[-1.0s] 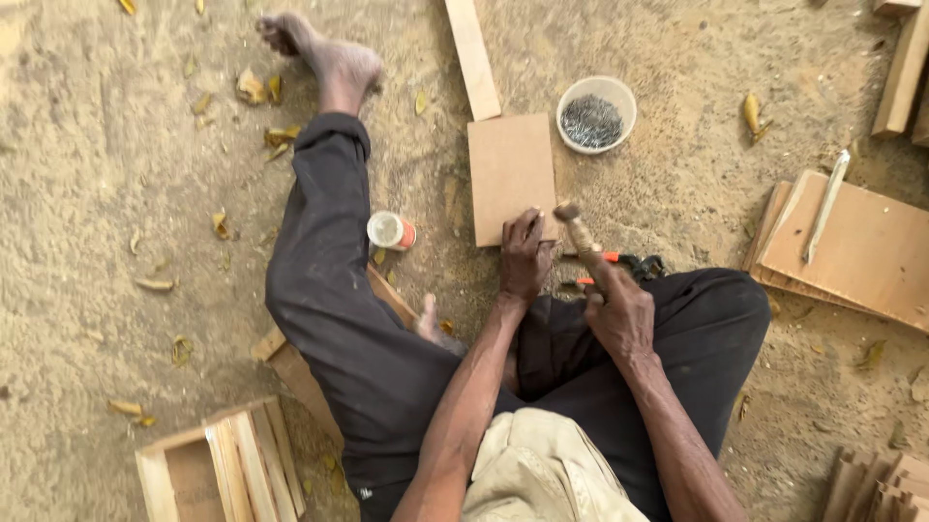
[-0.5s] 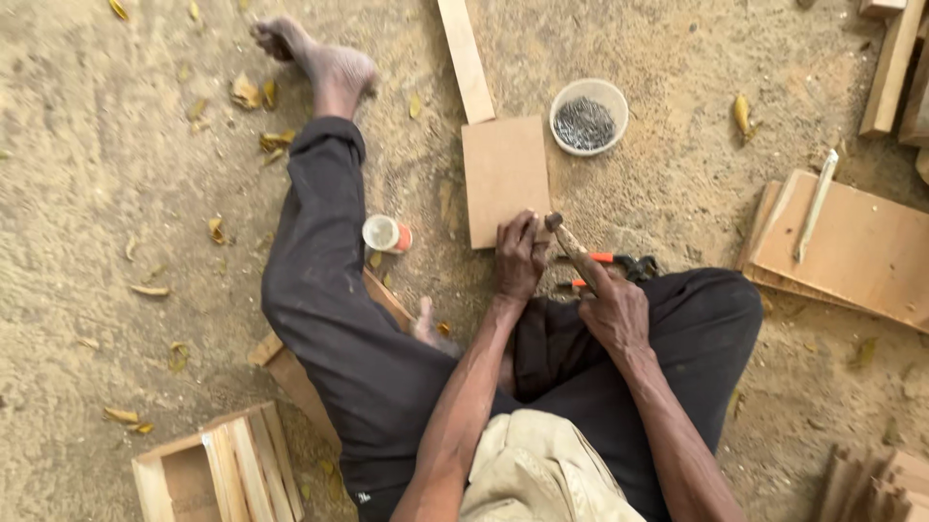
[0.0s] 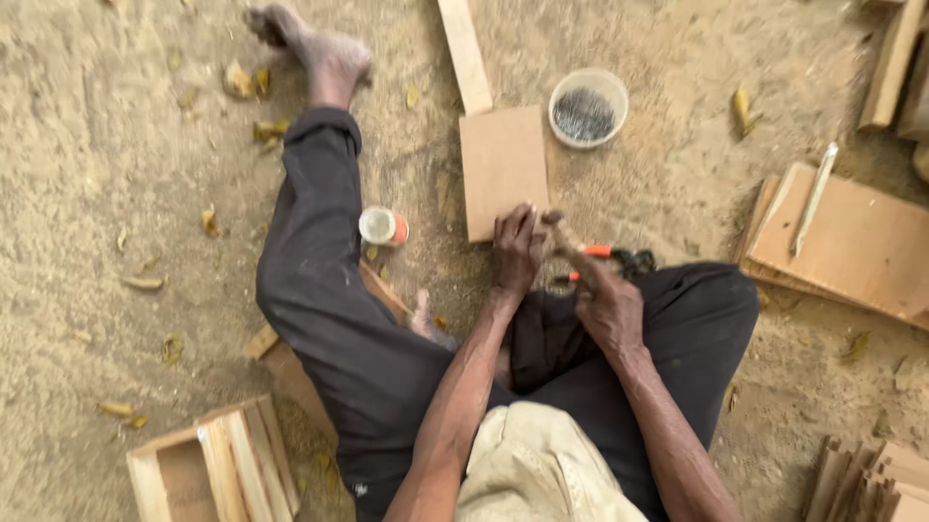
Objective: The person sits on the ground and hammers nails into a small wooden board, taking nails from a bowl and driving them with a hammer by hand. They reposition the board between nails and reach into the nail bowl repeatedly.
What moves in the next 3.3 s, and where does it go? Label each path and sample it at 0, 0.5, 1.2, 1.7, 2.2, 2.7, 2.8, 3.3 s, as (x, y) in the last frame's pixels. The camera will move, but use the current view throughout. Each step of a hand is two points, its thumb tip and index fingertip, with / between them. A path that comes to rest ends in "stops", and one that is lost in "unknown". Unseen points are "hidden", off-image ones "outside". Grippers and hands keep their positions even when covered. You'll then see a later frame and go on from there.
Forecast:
hammer with wooden handle: (575, 252) (579, 244) (561, 257) (603, 227) (608, 212) (600, 211) stops
small rectangular wooden board: (504, 173) (505, 173) (504, 172) (502, 170) (495, 187) (489, 204) stops
left hand: (540, 234)/(533, 209) (537, 237)/(522, 195) (537, 233)/(509, 189) (537, 220)/(498, 182) (537, 199)/(496, 151) (579, 135)/(578, 122) (581, 125)/(581, 119) (569, 118)/(579, 117)
right hand: (590, 290)/(583, 251) (582, 278)/(585, 244) (578, 298)/(569, 260) (591, 259)/(611, 226) (591, 231)/(615, 213) (583, 230)/(607, 214) (581, 228)/(604, 214) (575, 225)/(604, 212)

